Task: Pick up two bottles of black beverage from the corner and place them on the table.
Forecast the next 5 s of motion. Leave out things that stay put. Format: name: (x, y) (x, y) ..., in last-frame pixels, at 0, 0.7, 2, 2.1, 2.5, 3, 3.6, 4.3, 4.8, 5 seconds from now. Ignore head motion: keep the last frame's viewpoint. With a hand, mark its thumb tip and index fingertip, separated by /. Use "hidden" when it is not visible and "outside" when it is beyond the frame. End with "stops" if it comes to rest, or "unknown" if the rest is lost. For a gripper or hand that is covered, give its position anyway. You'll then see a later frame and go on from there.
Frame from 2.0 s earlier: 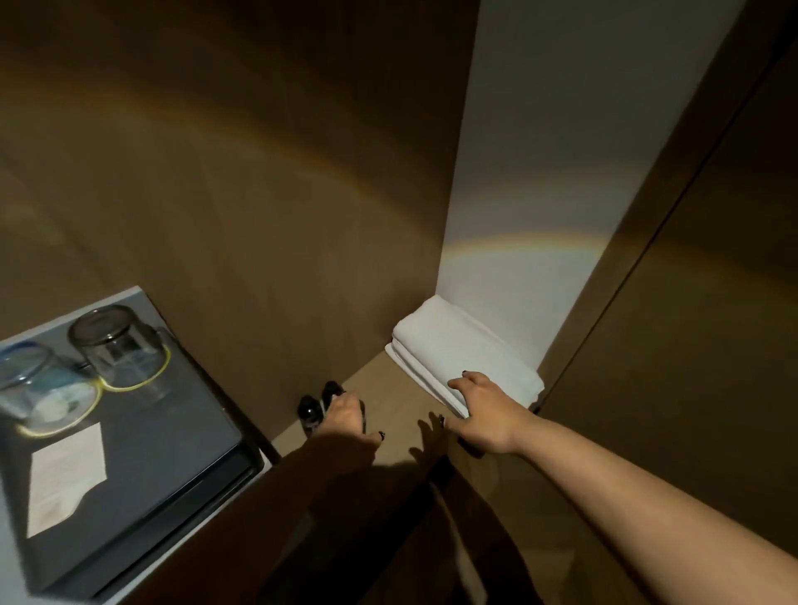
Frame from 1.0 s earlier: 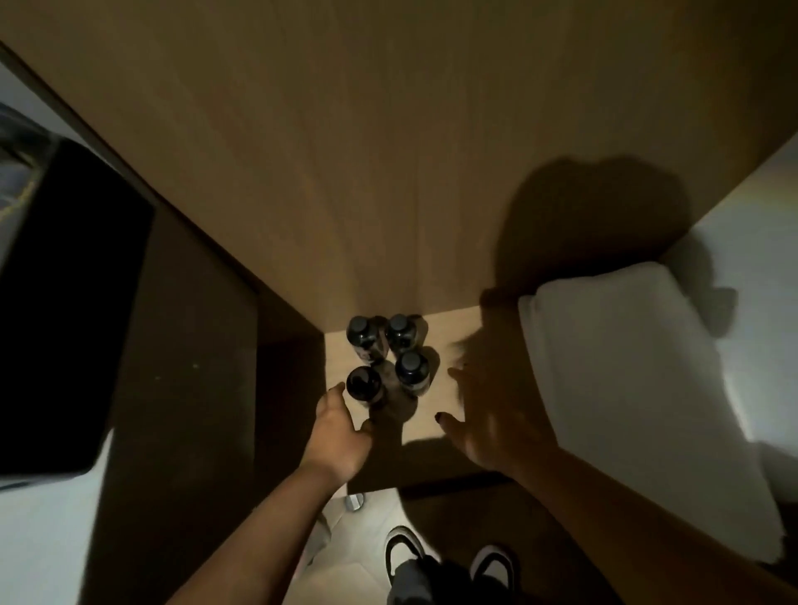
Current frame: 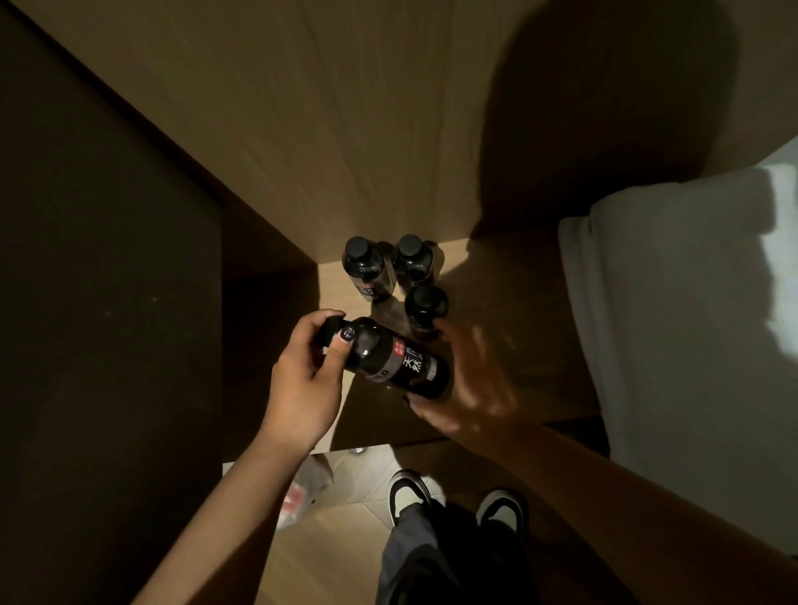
black beverage bottle: (389, 358) (515, 397) (587, 387) (643, 403) hidden hidden hidden hidden hidden hidden
black beverage bottle: (425, 308) (425, 308) (381, 377) (389, 414) hidden hidden hidden hidden hidden hidden
left hand: (345, 333)/(350, 312) (430, 339)/(406, 309) (375, 321)/(404, 328) (411, 361)/(411, 354) unknown
right hand: (405, 390)/(418, 335) (482, 425)/(500, 407) (531, 427)/(539, 389) (579, 470)/(576, 399) unknown

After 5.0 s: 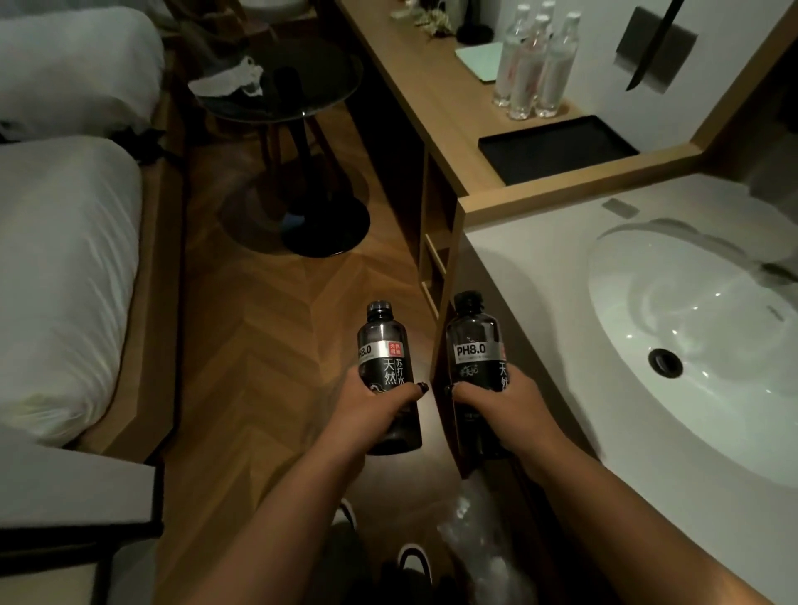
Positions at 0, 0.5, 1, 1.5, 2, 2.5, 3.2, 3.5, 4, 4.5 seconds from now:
black beverage bottle: (478, 372) (461, 216) (464, 146) (494, 112) (498, 104) (505, 78) (508, 83) (508, 79) (505, 90) (505, 90)
black beverage bottle: (388, 377) (376, 215) (394, 128) (431, 91) (455, 75) (476, 53) (489, 67) stops
left hand: (423, 390)/(401, 370) (401, 228)/(391, 213) (413, 133)/(408, 130) (446, 86)/(444, 98) (467, 64)/(464, 82) (478, 59)/(482, 46) (489, 74)/(490, 65) (488, 75)/(492, 67) (497, 28)/outside (506, 41)/outside
right hand: (449, 389)/(461, 367) (432, 214)/(440, 210) (442, 128)/(448, 138) (488, 82)/(481, 102) (495, 75)/(491, 97) (489, 59)/(510, 64) (493, 75)/(503, 66) (493, 75)/(501, 60) (505, 69)/(537, 67) (504, 86)/(547, 77)

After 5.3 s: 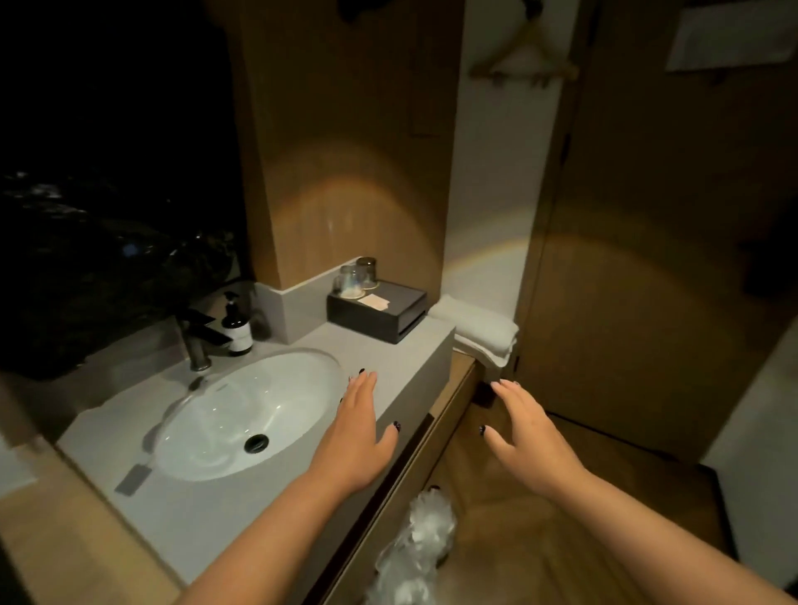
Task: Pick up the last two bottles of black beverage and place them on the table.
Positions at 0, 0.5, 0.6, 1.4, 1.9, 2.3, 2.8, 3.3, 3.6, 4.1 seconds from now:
left hand: (395, 416)/(370, 364) (461, 343)/(448, 310) (465, 336)/(454, 304) (530, 303)/(509, 286) (490, 295)/(469, 285) (456, 290)/(440, 288) (433, 291)/(416, 292) (408, 324)/(390, 325) (398, 340)/(389, 339) (393, 341)/(387, 345)
right hand: (482, 422)/(491, 375) (508, 341)/(517, 316) (511, 335)/(521, 311) (572, 296)/(571, 280) (526, 286)/(521, 277) (493, 267)/(488, 261) (445, 274)/(435, 273) (424, 315)/(417, 314) (420, 327)/(419, 332) (416, 328)/(408, 323)

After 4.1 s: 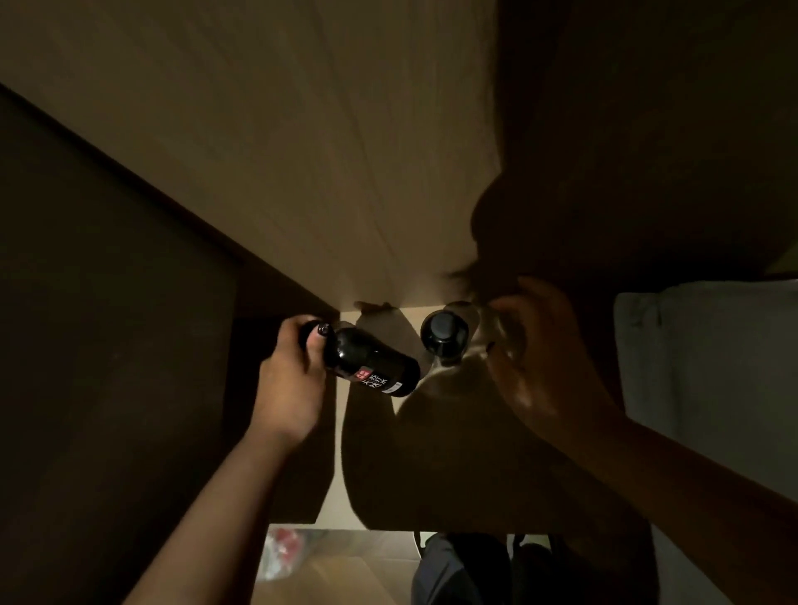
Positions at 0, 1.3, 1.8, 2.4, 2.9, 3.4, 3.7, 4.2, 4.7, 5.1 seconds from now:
black beverage bottle: (364, 359) (577, 411) (677, 415) outside hidden hidden hidden hidden hidden hidden
black beverage bottle: (444, 336) (435, 338) (445, 378) hidden hidden hidden hidden hidden hidden hidden
left hand: (320, 326)/(322, 313) (461, 354)/(428, 324) (449, 353)/(467, 353) unknown
right hand: (485, 348)/(487, 301) (560, 482)/(576, 427) (691, 565)/(686, 468) unknown

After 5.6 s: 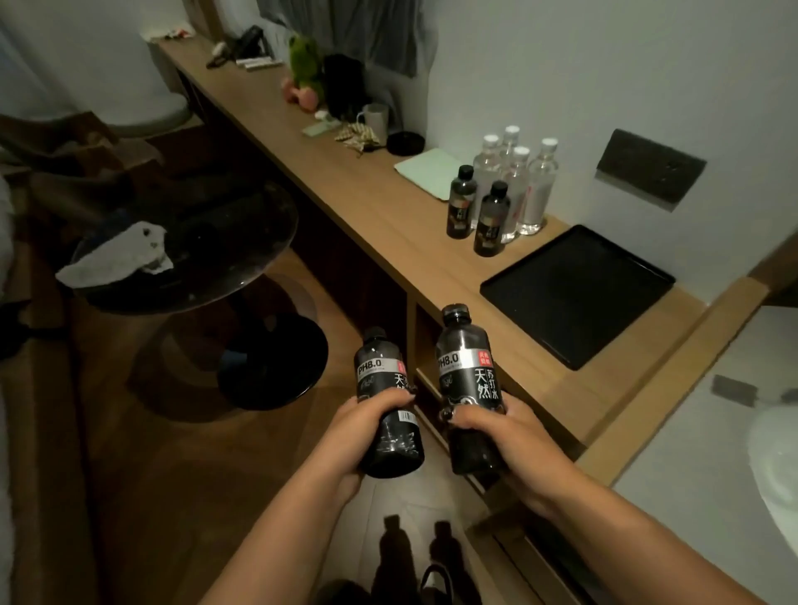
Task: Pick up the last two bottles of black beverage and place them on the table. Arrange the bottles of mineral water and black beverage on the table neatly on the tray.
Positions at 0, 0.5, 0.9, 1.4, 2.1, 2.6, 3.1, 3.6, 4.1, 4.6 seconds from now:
black beverage bottle: (469, 389) (464, 265) (485, 238) (483, 226) (465, 230) stops
black beverage bottle: (387, 403) (400, 280) (424, 235) (447, 224) (439, 210) stops
clear water bottle with white cap: (537, 187) (537, 187) (537, 187) (537, 187) (537, 187) (537, 187) (541, 172) (543, 177) (564, 170) (608, 180)
clear water bottle with white cap: (510, 145) (510, 145) (510, 145) (510, 145) (510, 145) (510, 145) (507, 153) (503, 162) (507, 157) (515, 152)
left hand: (414, 398)/(407, 395) (409, 249)/(416, 270) (434, 209)/(430, 219) (452, 221)/(452, 198) (438, 207)/(443, 186) (486, 121)/(492, 103) (522, 143)/(533, 141) (520, 140)/(529, 132) (521, 143)/(531, 136) (529, 146)/(536, 138)
right hand: (445, 417)/(447, 393) (438, 269)/(446, 263) (453, 229)/(475, 230) (457, 221)/(485, 213) (452, 216)/(462, 211) (518, 158)/(531, 150) (545, 152)/(541, 139) (552, 148)/(559, 143) (589, 152)/(586, 141) (634, 178)/(629, 165)

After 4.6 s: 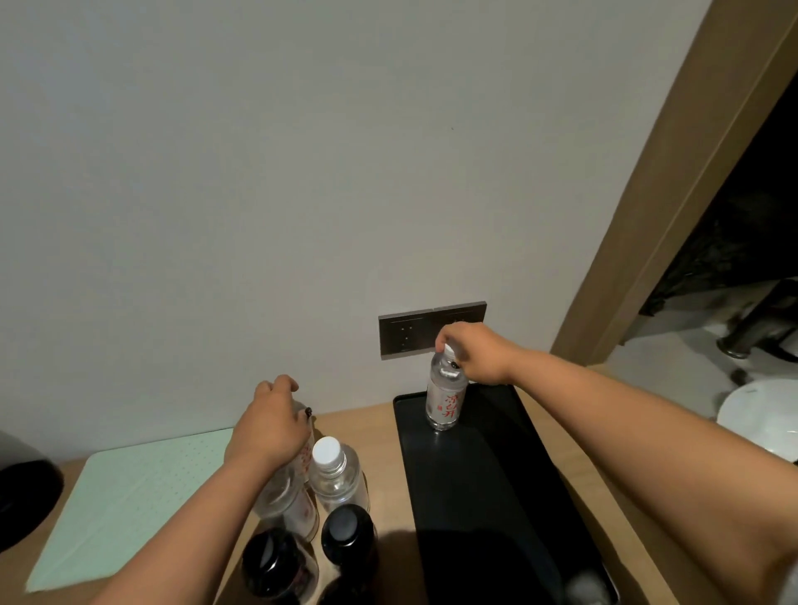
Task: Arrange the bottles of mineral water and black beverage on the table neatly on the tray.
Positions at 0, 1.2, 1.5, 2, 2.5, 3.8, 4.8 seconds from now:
clear water bottle with white cap: (446, 388) (454, 376) (490, 363) (490, 363) (473, 363) (440, 376) (440, 376)
clear water bottle with white cap: (301, 439) (378, 383) (444, 400) (485, 406) (491, 379) stops
clear water bottle with white cap: (286, 501) (286, 501) (286, 501) (286, 501) (286, 501) (286, 501) (253, 391)
left hand: (304, 409)/(293, 384) (382, 346)/(366, 339) (453, 365)/(440, 352) (484, 353)/(478, 328) (462, 367)/(462, 332) (280, 455)/(283, 422) (160, 302)/(188, 287)
right hand: (461, 363)/(438, 351) (446, 358)/(438, 320) (454, 431)/(464, 379) (477, 437)/(491, 409) (483, 403)/(496, 380) (396, 469)/(411, 411) (255, 444)/(272, 356)

